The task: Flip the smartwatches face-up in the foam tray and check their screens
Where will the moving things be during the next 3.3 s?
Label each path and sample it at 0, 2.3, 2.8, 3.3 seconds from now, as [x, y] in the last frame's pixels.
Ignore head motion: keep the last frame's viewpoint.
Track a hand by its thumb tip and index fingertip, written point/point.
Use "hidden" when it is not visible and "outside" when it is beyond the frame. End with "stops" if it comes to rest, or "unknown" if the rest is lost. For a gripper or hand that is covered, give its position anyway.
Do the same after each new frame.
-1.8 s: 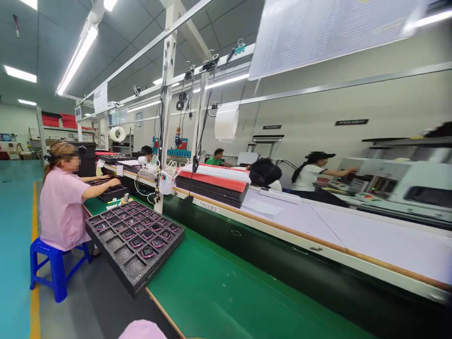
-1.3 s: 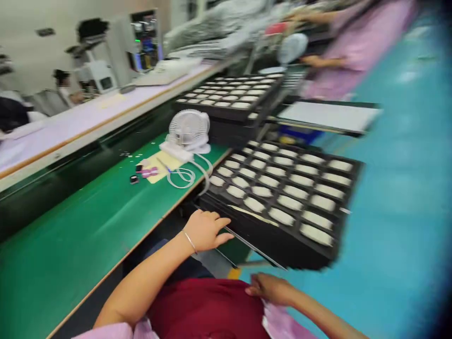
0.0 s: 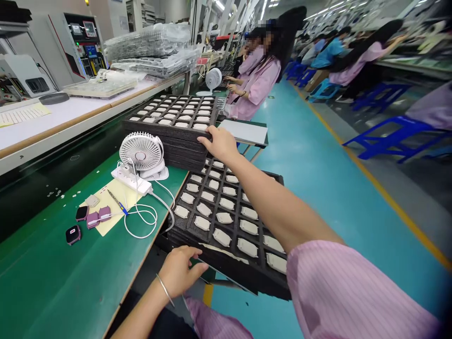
right hand: [200, 138]/[204, 132] [219, 241]/[246, 225] [227, 234]/[234, 218] [242, 146]/[238, 146]

